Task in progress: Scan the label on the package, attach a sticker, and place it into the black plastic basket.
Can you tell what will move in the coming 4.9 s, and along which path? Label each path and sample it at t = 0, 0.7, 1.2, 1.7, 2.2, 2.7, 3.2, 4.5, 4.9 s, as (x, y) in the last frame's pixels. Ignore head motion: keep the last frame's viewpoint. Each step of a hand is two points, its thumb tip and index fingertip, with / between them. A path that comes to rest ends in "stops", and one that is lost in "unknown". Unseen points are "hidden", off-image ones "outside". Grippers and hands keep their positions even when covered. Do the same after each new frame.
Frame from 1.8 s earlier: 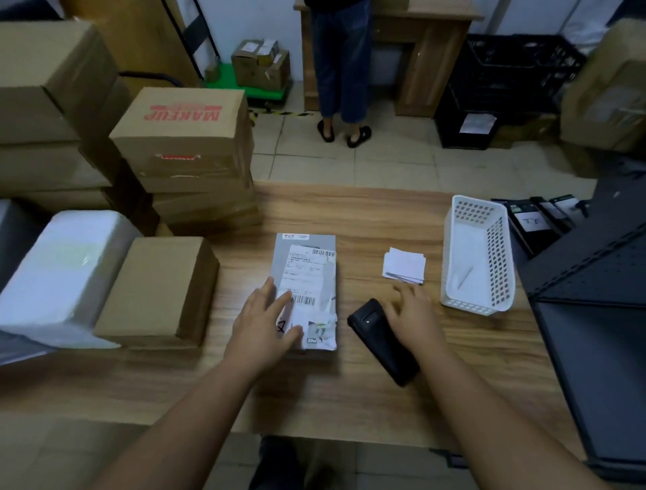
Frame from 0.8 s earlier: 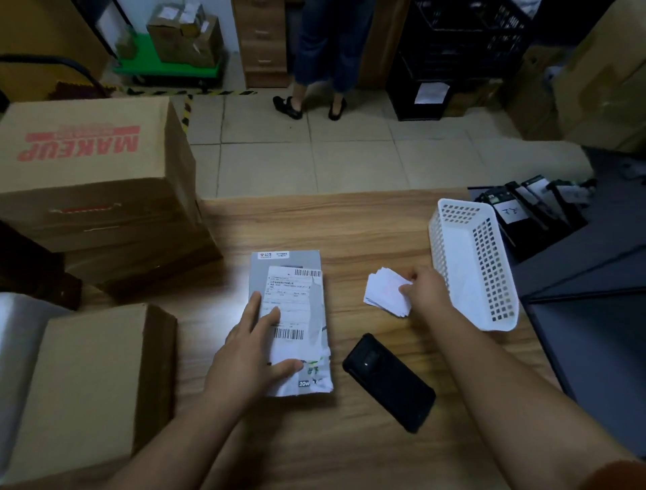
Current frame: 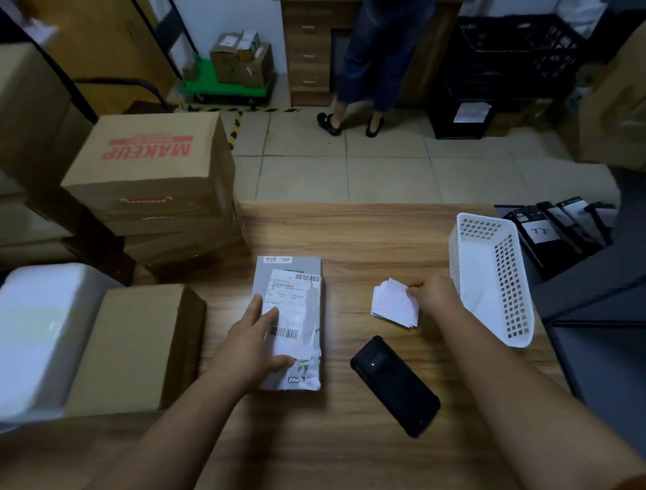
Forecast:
white sticker with faint red stamp: (397, 301) (283, 328) (231, 318) (184, 331) (176, 343) (206, 330) (206, 312) (440, 294) (390, 299)
translucent sticker backing paper: hidden hidden hidden hidden hidden hidden hidden (515, 308) (524, 319)
left hand: (293, 356)/(275, 302) (264, 310)/(267, 302) (216, 297)/(216, 312) (196, 298)/(186, 285) (204, 317)/(180, 291) (227, 307)/(217, 302) (220, 291)/(224, 300) (417, 294)/(423, 289) (354, 299)/(369, 289)
right hand: (412, 289)/(411, 287) (294, 307)/(293, 306) (266, 315)/(264, 304) (229, 339)/(223, 337) (232, 311)/(224, 314) (254, 307)/(240, 315) (228, 291)/(203, 305) (526, 304)/(517, 302) (414, 340)/(426, 288)

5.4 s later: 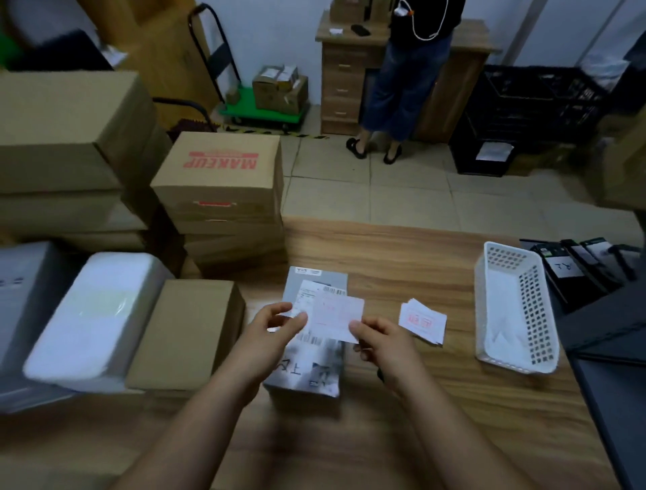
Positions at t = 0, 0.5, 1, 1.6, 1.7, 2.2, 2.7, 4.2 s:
gray package with handwritten label: (308, 338) (308, 338) (308, 338) (308, 338) (308, 338) (308, 338) (308, 338) (104, 420)
white sticker with faint red stamp: (336, 316) (304, 345) (309, 372) (311, 369) (313, 367) (311, 370) (311, 368) outside
left hand: (304, 310)/(296, 305) (284, 350)/(282, 349) (274, 365)/(280, 343) (272, 367)/(278, 341) (273, 366)/(279, 340) (273, 364)/(281, 340) (275, 364)/(282, 339) outside
right hand: (349, 326)/(349, 329) (319, 347)/(322, 352) (323, 374)/(325, 383) (325, 368)/(328, 381) (327, 366)/(330, 379) (329, 369)/(334, 382) (327, 374)/(331, 347) outside/(245, 435)

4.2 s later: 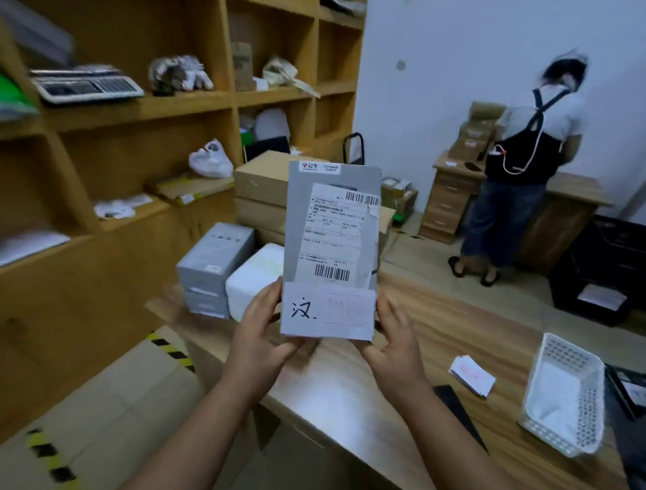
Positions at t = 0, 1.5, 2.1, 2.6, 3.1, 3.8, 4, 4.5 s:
white sticker with faint red stamp: (347, 312) hidden hidden hidden hidden outside outside hidden

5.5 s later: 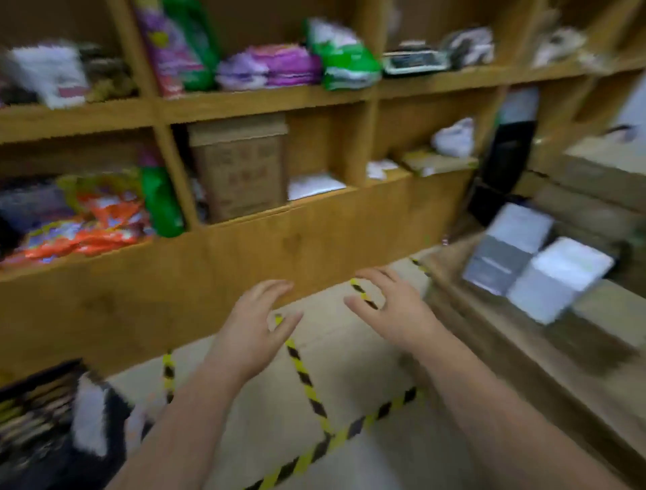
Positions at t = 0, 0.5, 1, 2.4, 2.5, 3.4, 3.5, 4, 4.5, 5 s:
gray package with shipping label: hidden (581, 224) (534, 214) outside outside outside outside outside stops
left hand: (301, 309)/(293, 284) (560, 279)/(556, 254) (509, 234)/(505, 219) outside outside outside outside outside outside outside
right hand: (345, 296)/(351, 273) (614, 291)/(618, 278) (537, 240)/(550, 235) outside outside outside outside outside outside outside

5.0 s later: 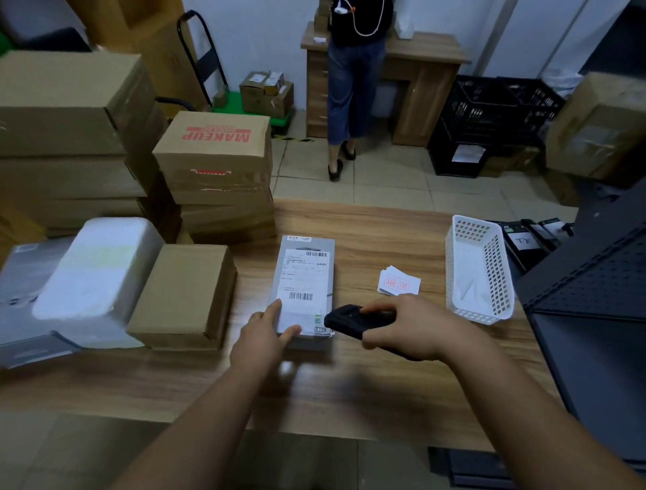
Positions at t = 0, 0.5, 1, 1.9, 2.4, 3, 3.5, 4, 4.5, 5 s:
black handheld scanner: (371, 327) (390, 339) (399, 347) stops
white sticker with bold red stamp: (399, 283) (399, 283) (399, 283) (400, 281) (337, 282) (307, 262) (281, 220) (281, 207) (310, 194) (361, 221)
left hand: (298, 324)/(277, 299) (308, 327)/(287, 299) (314, 320)/(295, 286) (337, 302)/(319, 271) (324, 270)/(324, 278) (296, 244)/(294, 251) (282, 196)/(283, 199) (282, 180)/(285, 181) (314, 194)/(312, 193) (347, 202)/(352, 213)
right hand: (365, 339)/(355, 309) (384, 356)/(389, 322) (402, 288)/(412, 282) (412, 273)/(415, 275) (351, 270)/(345, 262) (321, 217)/(313, 215) (306, 225)/(308, 224) (315, 223)/(317, 224) (321, 209)/(318, 213) (377, 231)/(374, 236)

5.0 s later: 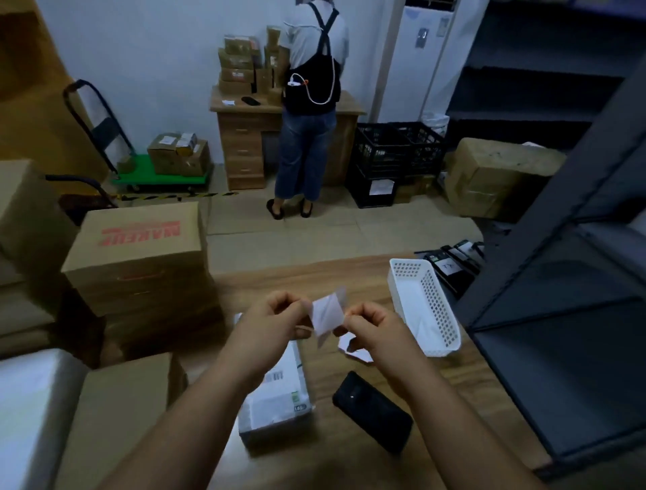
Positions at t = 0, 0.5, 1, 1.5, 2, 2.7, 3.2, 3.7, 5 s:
gray package with shipping label: (275, 384) (275, 384) (275, 384) (275, 384) (275, 384) (275, 384) (275, 384) (275, 384) (272, 366)
white sticker with bold red stamp: (325, 314) (429, 301) (414, 303) (383, 319) (300, 370) (301, 401) (291, 399) stops
translucent sticker backing paper: (336, 308) (426, 319) (439, 328) (429, 334) stops
left hand: (308, 300)/(315, 310) (423, 299)/(430, 307) (401, 294)/(406, 298) (364, 307)/(374, 310) (284, 369)/(286, 378) (253, 405)/(246, 389) (262, 420)/(259, 402) (279, 405)/(274, 388) (261, 435)/(248, 385)
right hand: (342, 321)/(342, 331) (440, 307)/(429, 310) (460, 321)/(455, 331) (387, 337)/(391, 311) (310, 371)/(301, 372) (314, 390)/(315, 397) (302, 387)/(305, 392) (297, 388)/(304, 387) (303, 424)/(297, 377)

